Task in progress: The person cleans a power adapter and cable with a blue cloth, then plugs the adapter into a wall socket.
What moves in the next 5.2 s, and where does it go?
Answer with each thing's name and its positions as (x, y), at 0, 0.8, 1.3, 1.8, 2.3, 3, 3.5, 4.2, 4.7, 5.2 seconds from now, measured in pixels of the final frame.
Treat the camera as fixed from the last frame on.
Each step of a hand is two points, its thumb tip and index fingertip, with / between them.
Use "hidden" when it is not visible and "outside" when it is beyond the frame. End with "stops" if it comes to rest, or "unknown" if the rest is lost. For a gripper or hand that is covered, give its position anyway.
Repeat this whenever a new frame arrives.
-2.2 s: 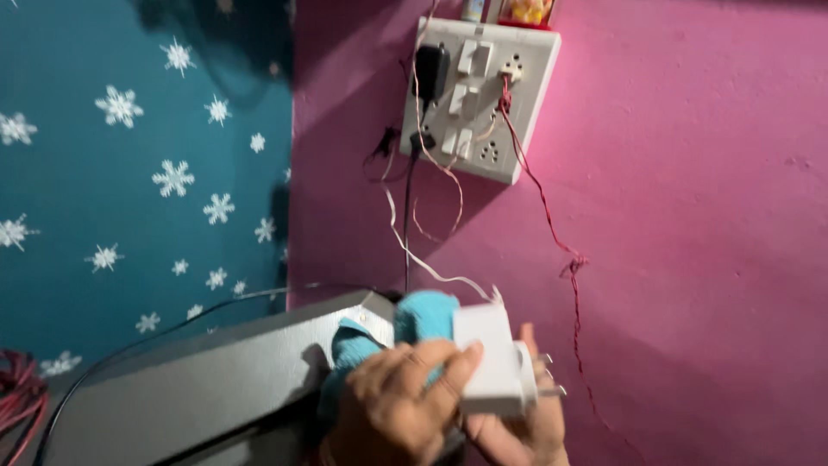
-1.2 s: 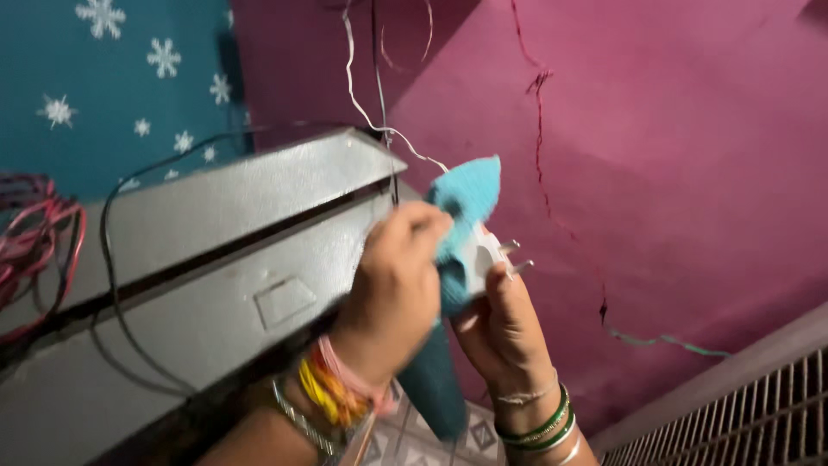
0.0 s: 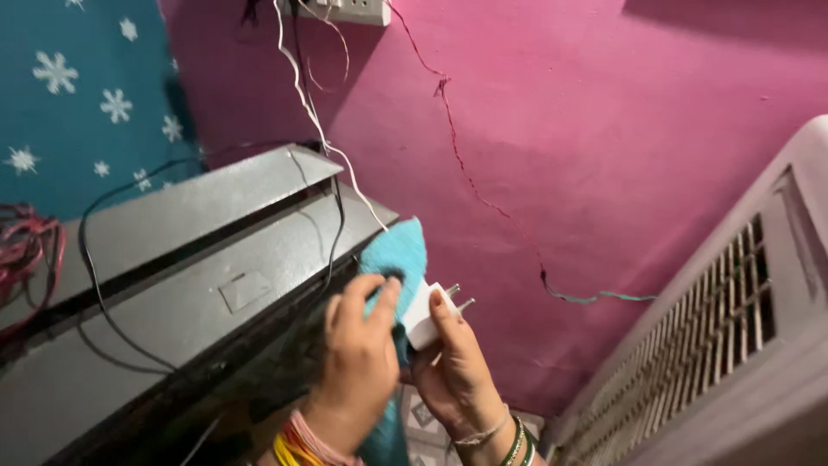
white power adapter with cable: (424, 315) (471, 345) (483, 342) (474, 339) (485, 347) (487, 341) (470, 332) (478, 330) (470, 326) (477, 338)
blue cloth: (393, 285) (424, 332) (465, 354) (370, 399) (441, 371) (432, 347) (410, 404) (439, 401) (371, 391) (435, 356)
left hand: (388, 322)/(401, 279) (431, 374)/(439, 332) (478, 402)/(482, 359) (357, 325)/(344, 310) (445, 381)/(460, 344) (451, 380)/(467, 347) (395, 380)/(422, 346) (444, 407)/(451, 364) (376, 342)/(382, 308) (439, 334)/(453, 288)
right hand: (443, 289)/(425, 285) (500, 326)/(466, 320) (512, 318)/(466, 314) (475, 359)/(473, 309) (466, 384)/(475, 320) (470, 365)/(483, 312) (458, 358)/(468, 305) (458, 354)/(488, 309) (471, 351)/(489, 317) (460, 359)/(476, 317)

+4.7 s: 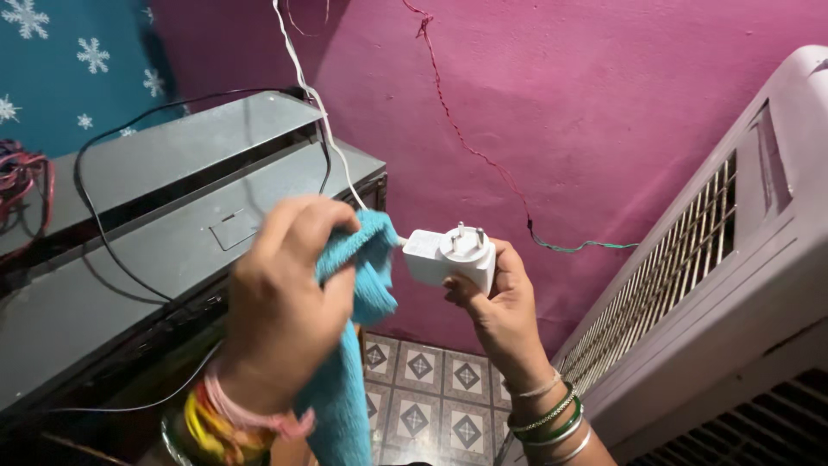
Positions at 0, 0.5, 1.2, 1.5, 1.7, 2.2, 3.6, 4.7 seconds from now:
white power adapter with cable: (448, 259) (454, 267) (459, 272) (463, 268) (455, 269) (455, 289) (489, 262) (474, 288)
blue cloth: (352, 304) (412, 270) (422, 292) (427, 300) (399, 291) (361, 280) (448, 298) (435, 369)
left hand: (356, 260)/(360, 227) (416, 252)/(428, 205) (416, 275)/(431, 258) (435, 284)/(439, 251) (432, 263)/(425, 224) (438, 284)/(455, 238) (438, 285)/(456, 250) (446, 284)/(467, 259)
right hand: (449, 282)/(466, 250) (438, 287)/(453, 248) (432, 295)/(445, 255) (437, 288)/(450, 249) (435, 288)/(451, 249) (440, 286)/(448, 247) (479, 270)/(484, 250) (463, 314)/(475, 263)

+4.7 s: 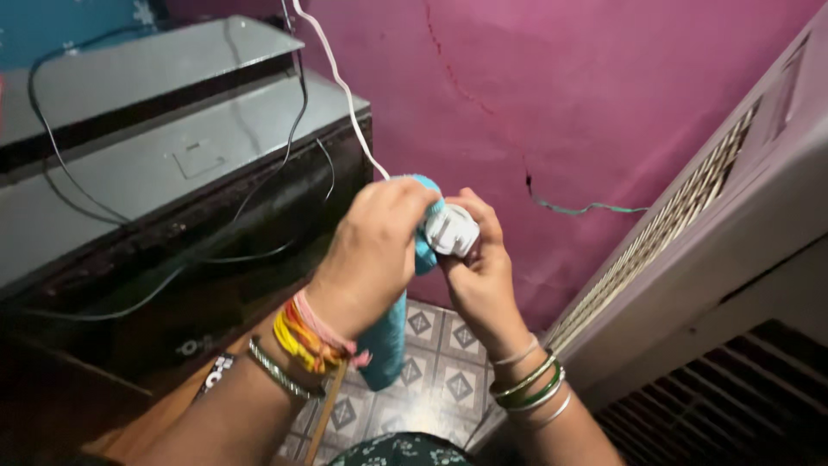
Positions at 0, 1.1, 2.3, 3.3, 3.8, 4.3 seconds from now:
white power adapter with cable: (448, 228) (463, 202) (464, 197) (483, 179) (481, 186) (477, 190)
blue cloth: (395, 304) (418, 211) (426, 216) (455, 183) (445, 285) (412, 253)
left hand: (410, 219)/(433, 192) (436, 249)/(449, 213) (420, 202)/(437, 162) (441, 208)/(452, 174) (434, 243)/(458, 214) (441, 155)/(444, 124)
right hand: (436, 254)/(449, 202) (462, 221)/(454, 207) (462, 211)/(459, 178) (495, 185)/(481, 176) (462, 208)/(490, 159) (455, 213)/(481, 161)

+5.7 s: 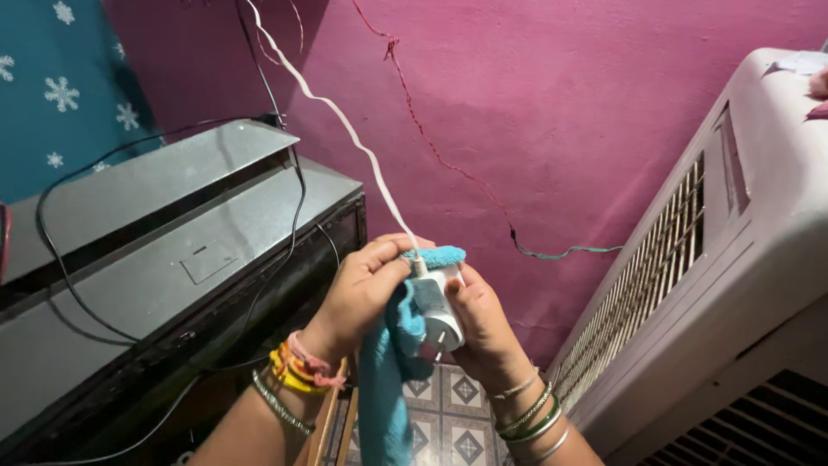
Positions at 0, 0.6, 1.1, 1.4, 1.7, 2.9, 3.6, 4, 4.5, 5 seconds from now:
white power adapter with cable: (436, 304) (437, 294) (432, 300) (428, 303) (438, 296) (436, 272) (433, 285) (436, 285) (428, 252) (417, 283)
blue cloth: (391, 349) (397, 351) (388, 338) (381, 287) (352, 313) (439, 297) (417, 371) (422, 386) (436, 373) (407, 367)
left hand: (409, 264)/(429, 254) (393, 254)/(419, 260) (397, 247)/(408, 259) (362, 189)/(375, 209) (348, 236)/(341, 221) (440, 318)/(440, 272) (400, 282)/(398, 253) (418, 314)/(424, 276) (443, 307)/(435, 270) (392, 264)/(383, 259)
right hand: (455, 274)/(424, 259) (444, 266)/(425, 270) (432, 272)/(421, 276) (440, 265)/(411, 274) (445, 274)/(416, 270) (440, 272)/(425, 279) (449, 259)/(410, 266) (458, 254)/(417, 268) (467, 247)/(412, 269) (439, 254)/(402, 256)

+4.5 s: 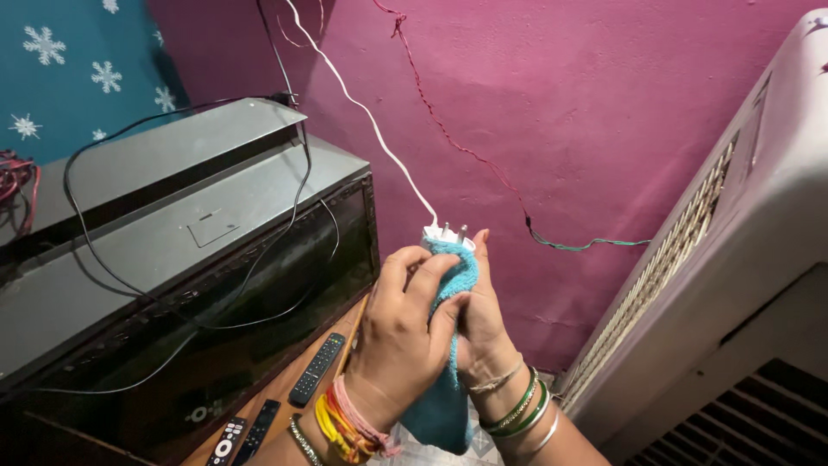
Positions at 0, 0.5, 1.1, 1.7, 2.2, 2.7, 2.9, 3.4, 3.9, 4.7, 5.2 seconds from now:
white power adapter with cable: (446, 242) (433, 272) (427, 295) (438, 295) (435, 307) (424, 322) (418, 326) (429, 326) (434, 320) (421, 336) (414, 276)
blue cloth: (444, 362) (415, 354) (393, 349) (411, 336) (393, 291) (400, 289) (396, 251) (390, 231) (400, 224) (371, 244) (341, 217)
left hand: (455, 297)/(449, 258) (406, 249)/(397, 244) (385, 287)/(414, 254) (404, 272)/(408, 255) (378, 228)/(372, 213) (389, 247)/(385, 247) (386, 239)/(379, 239) (385, 210)/(387, 209) (386, 201)/(398, 203) (354, 197)/(366, 196) (336, 193)/(332, 191)
right hand: (488, 239)/(429, 258) (457, 244)/(419, 244) (442, 256)/(417, 254) (451, 258)/(409, 264) (439, 271)/(419, 282) (421, 264)/(397, 279) (408, 268)/(394, 280) (416, 264)/(408, 280) (420, 260)/(412, 276) (406, 265)/(403, 291) (411, 210)/(393, 225)

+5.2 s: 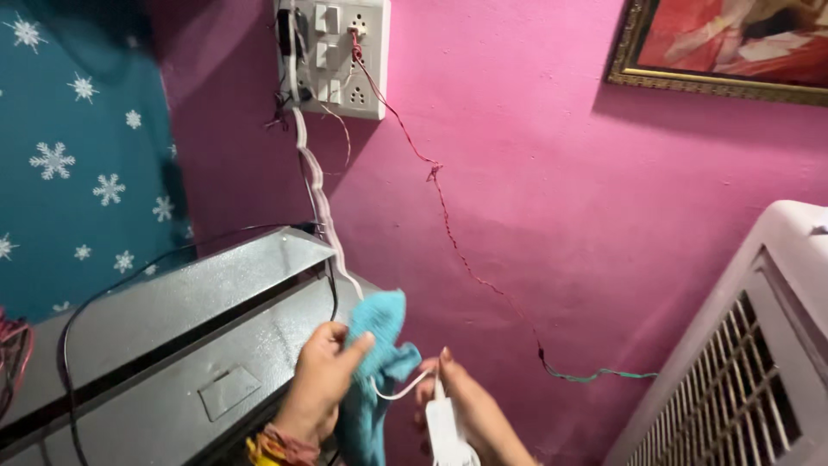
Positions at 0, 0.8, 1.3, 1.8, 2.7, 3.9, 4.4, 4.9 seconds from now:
white power adapter with cable: (448, 435) (393, 338) (401, 343) (409, 346) (383, 333) (367, 262) (346, 276) (347, 294)
blue cloth: (371, 362) (323, 317) (368, 310) (370, 275) (336, 272) (270, 241) (294, 232) (313, 238)
left hand: (369, 337)/(363, 332) (309, 278)/(291, 273) (373, 266)/(366, 264) (357, 242)/(350, 244) (327, 235)/(323, 238) (270, 185)/(263, 177) (292, 201)/(296, 197) (309, 247)/(309, 248)
right hand: (445, 357)/(423, 371) (377, 284)/(369, 294) (380, 291)/(373, 302) (384, 291)/(380, 304) (369, 299)/(364, 315) (349, 214)/(324, 232) (336, 241)/(316, 256) (337, 264)/(319, 271)

